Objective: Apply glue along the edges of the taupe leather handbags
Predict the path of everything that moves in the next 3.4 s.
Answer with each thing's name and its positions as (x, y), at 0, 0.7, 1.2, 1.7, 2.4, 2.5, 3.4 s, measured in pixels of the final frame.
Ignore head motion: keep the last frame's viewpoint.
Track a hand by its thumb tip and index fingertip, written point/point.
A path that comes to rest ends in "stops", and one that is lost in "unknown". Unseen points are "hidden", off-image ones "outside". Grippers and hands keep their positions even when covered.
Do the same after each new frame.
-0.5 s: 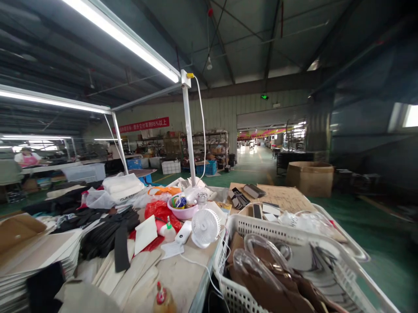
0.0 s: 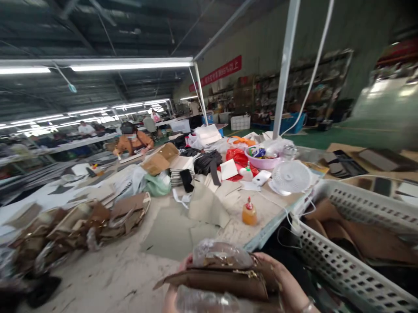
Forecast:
taupe leather handbag with plastic-wrapped handles: (219, 282) (191, 257) (188, 258) (191, 252) (194, 244) (196, 245) (194, 256)
right hand: (258, 263)/(248, 260) (220, 244)/(219, 237) (216, 254)/(214, 243) (218, 247)/(218, 240) (202, 283)/(199, 278) outside/(193, 306) (210, 253)/(208, 246)

